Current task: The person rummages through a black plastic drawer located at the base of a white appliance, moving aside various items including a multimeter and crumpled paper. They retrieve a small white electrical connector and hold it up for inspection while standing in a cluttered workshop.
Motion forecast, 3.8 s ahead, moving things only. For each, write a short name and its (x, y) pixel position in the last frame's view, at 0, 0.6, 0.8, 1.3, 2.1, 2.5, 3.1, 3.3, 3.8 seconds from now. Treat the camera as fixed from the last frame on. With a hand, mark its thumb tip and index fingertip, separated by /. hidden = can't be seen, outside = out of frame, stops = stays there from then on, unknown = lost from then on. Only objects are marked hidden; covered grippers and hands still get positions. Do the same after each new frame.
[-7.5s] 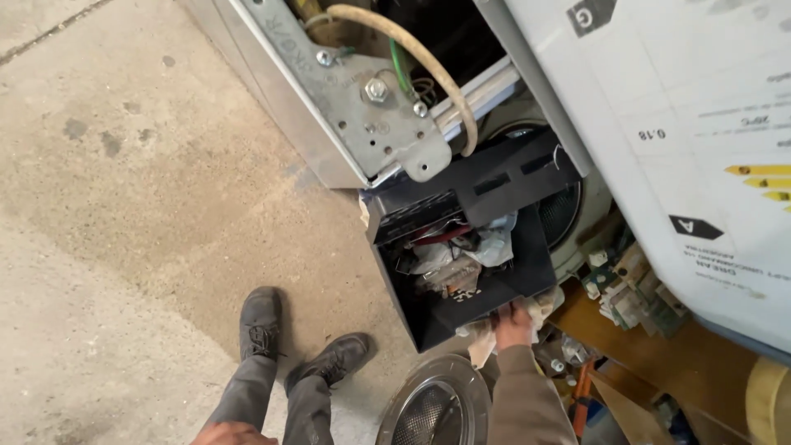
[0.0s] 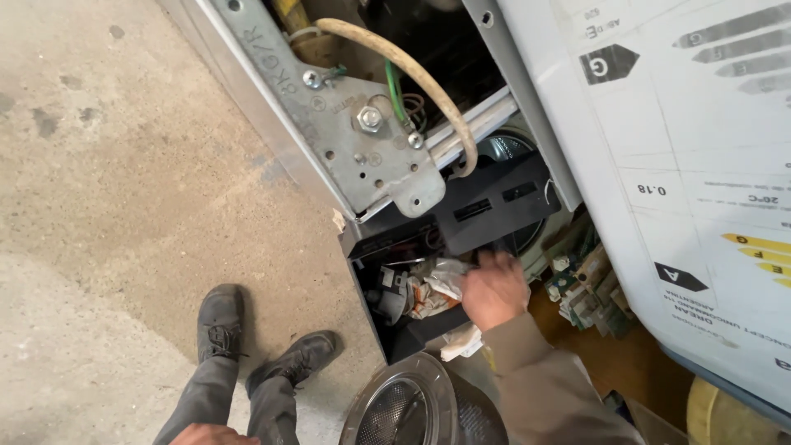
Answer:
crumpled white paper: (450, 277) (517, 273) (497, 274) (497, 274) (497, 274) (497, 274) (511, 283) (542, 289) (535, 218)
red-handled pliers: hidden hidden hidden hidden (439, 269) (437, 250) stops
right hand: (463, 280)/(466, 275) (441, 248)/(439, 230) (427, 245)/(427, 228) (414, 249)/(428, 218) (467, 276)/(453, 264) (458, 256)/(459, 243) (502, 284)/(540, 248) (549, 271)/(549, 256) (532, 231)/(563, 211)

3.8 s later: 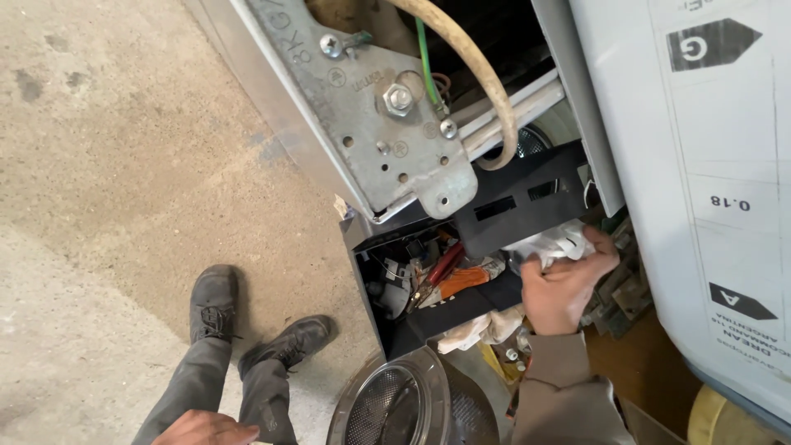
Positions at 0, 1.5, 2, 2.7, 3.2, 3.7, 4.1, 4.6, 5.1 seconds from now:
small white electrical connector: hidden hidden hidden outside outside outside (250, 443) outside (228, 432)
crumpled white paper: (551, 246) hidden (525, 266) stops
grey drain pump: (393, 289) (393, 289) (393, 289) (393, 289) (393, 289) (393, 289) (393, 289) (402, 279) (428, 261)
left hand: outside/(249, 428) outside/(246, 431) outside/(248, 434) outside/(251, 428) outside/(247, 427) outside/(243, 427) outside/(244, 424) outside/(241, 429) (212, 444)/(221, 412)
right hand: (542, 254)/(578, 235) (470, 236)/(473, 217) (384, 258)/(379, 251) (396, 253)/(397, 244) (391, 267)/(389, 258) (412, 258)/(416, 243) (434, 281)/(438, 278) (396, 294)/(407, 248) (420, 271)/(437, 237)

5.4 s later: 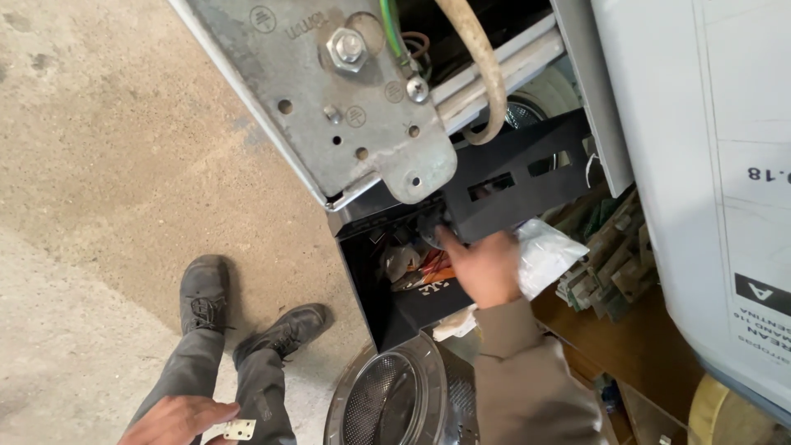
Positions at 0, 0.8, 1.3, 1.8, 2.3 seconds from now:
small white electrical connector: (240, 429) (262, 429) (258, 403) (267, 402) (259, 418)
grey drain pump: (435, 227) (437, 205) stops
orange and clear parts packet: (426, 277) (428, 246) (428, 232) (461, 230) (462, 269)
red-handled pliers: (431, 262) hidden hidden (476, 216) (460, 260)
left hand: (222, 437)/(236, 404) (237, 428)/(259, 405) (252, 411)/(251, 383) (260, 409)/(260, 384) (245, 412)/(255, 388)
right hand: (436, 233)/(462, 220) (417, 276)/(414, 267) (445, 231)/(446, 209) (483, 201)/(481, 194) (426, 296)/(402, 279)

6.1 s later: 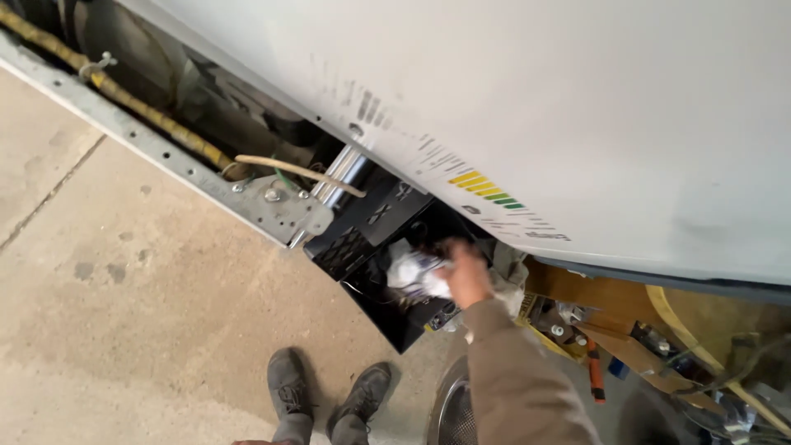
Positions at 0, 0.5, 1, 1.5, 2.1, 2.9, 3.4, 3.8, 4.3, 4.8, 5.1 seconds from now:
small white electrical connector: hidden hidden hidden outside (366, 422) (366, 418) (361, 419) (360, 418) (357, 420) (353, 419) (351, 418)
crumpled white paper: (423, 277) (428, 284) (297, 330) (297, 330) (297, 330) (297, 330) (297, 330) (297, 330) (303, 334) stops
grey drain pump: (319, 284) (319, 284) (319, 284) (319, 284) (319, 284) (325, 276) (333, 288) (359, 273) stops
clear plastic bag: (405, 262) (403, 258) (369, 303) hidden hidden hidden hidden hidden hidden hidden hidden
right hand: (433, 277)/(437, 255) (451, 255)/(450, 253) (368, 311)/(362, 281) (382, 306)/(368, 307) (359, 260)/(365, 232) (359, 269)/(361, 234) (375, 283)/(369, 255) (396, 274)/(391, 245) (364, 302)/(361, 276) (383, 340)/(368, 295) (385, 334)/(367, 293)

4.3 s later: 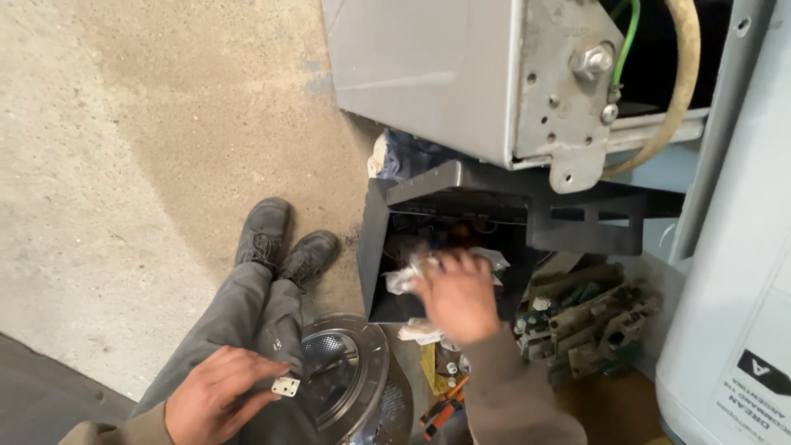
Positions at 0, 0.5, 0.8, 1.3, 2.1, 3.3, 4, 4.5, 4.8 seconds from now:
right hand: (414, 277)/(430, 248) (392, 334)/(419, 273) (398, 330)/(417, 268) (411, 241)/(419, 232) (447, 232)/(458, 232) (434, 245)/(456, 237) (388, 253)/(399, 240) (384, 279)/(407, 248) (373, 255)/(406, 237)

